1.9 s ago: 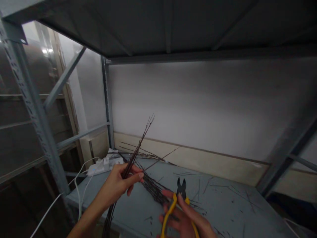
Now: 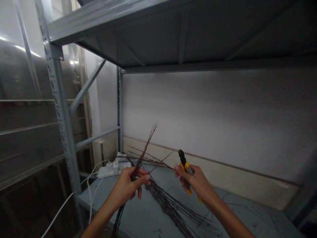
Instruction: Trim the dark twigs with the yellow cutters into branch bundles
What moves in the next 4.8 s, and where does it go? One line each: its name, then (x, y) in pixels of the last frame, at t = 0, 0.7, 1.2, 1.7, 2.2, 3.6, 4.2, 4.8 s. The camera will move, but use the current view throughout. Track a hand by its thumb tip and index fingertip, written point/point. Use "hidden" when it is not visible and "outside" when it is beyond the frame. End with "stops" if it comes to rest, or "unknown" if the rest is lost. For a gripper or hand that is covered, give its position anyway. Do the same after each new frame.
yellow-handled cutters: (187, 169) (183, 149) (195, 153) (201, 154) (212, 157) (229, 162) (222, 159) (200, 148)
small bundle of dark twigs: (134, 175) (153, 175) (152, 187) (156, 176) (167, 175) (168, 178) (164, 174) (178, 180)
left hand: (150, 174)/(148, 176) (167, 164)/(172, 165) (159, 158)/(160, 154) (166, 161)/(164, 163) (183, 174)/(179, 175) (184, 179)/(180, 180) (178, 171)/(175, 173) (184, 165)/(187, 162)
right hand: (175, 164)/(177, 175) (168, 147)/(170, 148) (180, 150)/(181, 151) (187, 151)/(187, 155) (197, 151)/(195, 156) (214, 160)/(219, 172) (206, 156)/(215, 171) (185, 149)/(186, 150)

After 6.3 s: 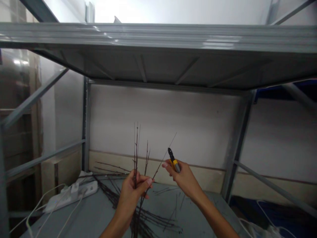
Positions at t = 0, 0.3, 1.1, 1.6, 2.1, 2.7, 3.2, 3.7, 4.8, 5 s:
yellow-handled cutters: (175, 163) (179, 174) (175, 174) (175, 174) (174, 173) (162, 158) (161, 152) (163, 152) (176, 141) (177, 140)
small bundle of dark twigs: (137, 185) (139, 189) (137, 192) (136, 192) (134, 193) (140, 187) (148, 182) (144, 179) (146, 186) (145, 186)
left hand: (151, 179)/(140, 181) (153, 181)/(142, 183) (153, 182)/(141, 183) (152, 181)/(140, 183) (150, 181)/(138, 182) (149, 176)/(145, 178) (152, 177)/(153, 181) (150, 174)/(145, 177) (157, 179)/(148, 184) (156, 180)/(147, 184)
right hand: (165, 163)/(165, 164) (170, 176)/(170, 176) (167, 176)/(168, 185) (167, 175)/(169, 185) (163, 173)/(171, 184) (150, 162)/(152, 162) (148, 155)/(151, 154) (152, 152)/(154, 155) (166, 141)/(171, 151) (167, 140)/(172, 152)

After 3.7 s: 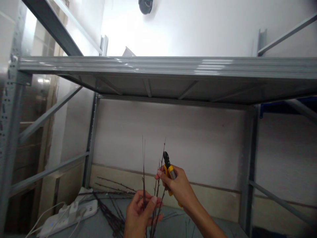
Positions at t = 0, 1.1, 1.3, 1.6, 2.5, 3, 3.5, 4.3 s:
yellow-handled cutters: (170, 171) (183, 158) (184, 157) (186, 158) (186, 160) (182, 161) (174, 154) (161, 158)
small bundle of dark twigs: (150, 202) (152, 210) (151, 210) (151, 210) (151, 211) (149, 208) (150, 209) (153, 213)
left hand: (157, 195)/(151, 199) (164, 203)/(154, 207) (163, 203)/(153, 207) (162, 202)/(153, 207) (163, 203)/(153, 208) (160, 201)/(151, 206) (161, 200)/(154, 205) (155, 198)/(159, 201)
right hand: (158, 170)/(160, 173) (173, 158)/(178, 169) (174, 158)/(179, 170) (175, 158)/(180, 170) (176, 161)/(185, 172) (172, 161)/(180, 173) (162, 156)/(165, 153) (153, 165)/(154, 163)

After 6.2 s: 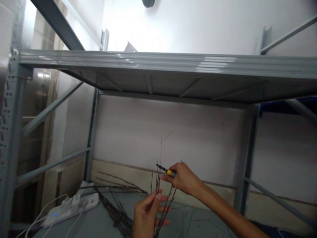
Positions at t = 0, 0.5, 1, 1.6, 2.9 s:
small bundle of dark twigs: (158, 200) (155, 203) (153, 204) (148, 206) (146, 205)
left hand: (161, 193)/(163, 190) (158, 193)/(161, 190) (155, 191)/(159, 189) (153, 191)/(157, 189) (151, 191)/(155, 189)

